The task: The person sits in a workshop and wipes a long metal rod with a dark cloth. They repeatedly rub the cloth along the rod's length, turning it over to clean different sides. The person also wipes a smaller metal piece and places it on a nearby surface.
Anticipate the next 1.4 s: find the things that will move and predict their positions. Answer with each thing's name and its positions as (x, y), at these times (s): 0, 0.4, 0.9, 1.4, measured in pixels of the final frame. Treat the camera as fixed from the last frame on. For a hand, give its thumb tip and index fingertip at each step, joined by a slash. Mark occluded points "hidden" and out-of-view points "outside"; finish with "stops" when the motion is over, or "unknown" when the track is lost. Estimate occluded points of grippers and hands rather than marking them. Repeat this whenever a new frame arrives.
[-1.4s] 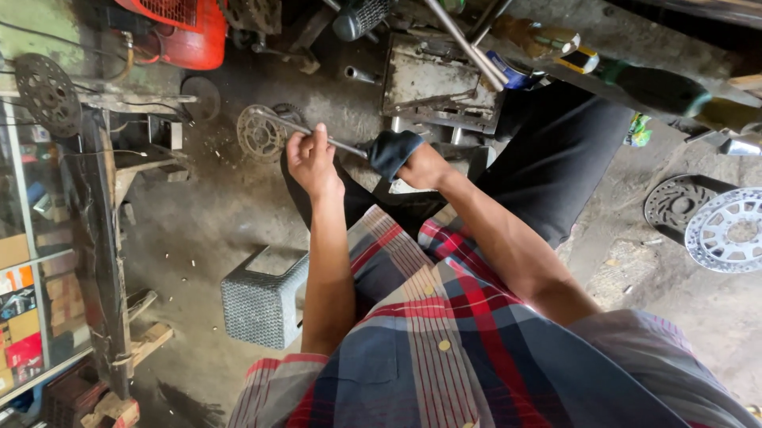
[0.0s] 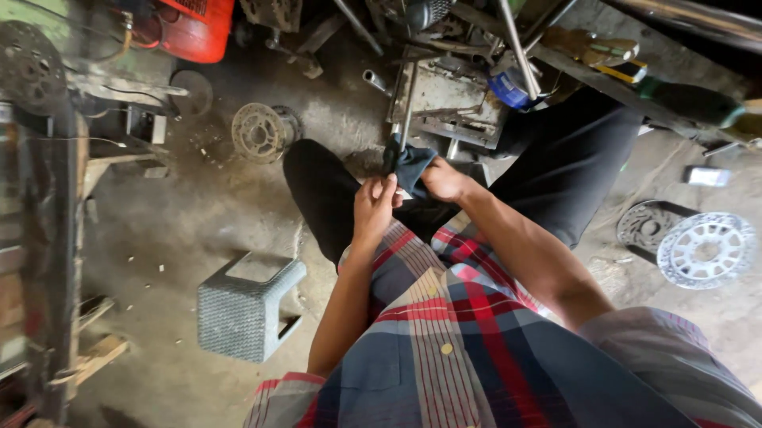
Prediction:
long metal rod with T-handle: (406, 122) (422, 133) (420, 122) (396, 145)
dark cloth: (408, 165) (409, 167) (417, 143) (426, 117)
left hand: (392, 177)/(392, 184) (393, 177)/(391, 188) (377, 178)/(369, 178) (389, 171)/(371, 150)
right hand: (407, 172)/(398, 170) (406, 172)/(400, 168) (417, 136)/(410, 143) (419, 123)/(411, 125)

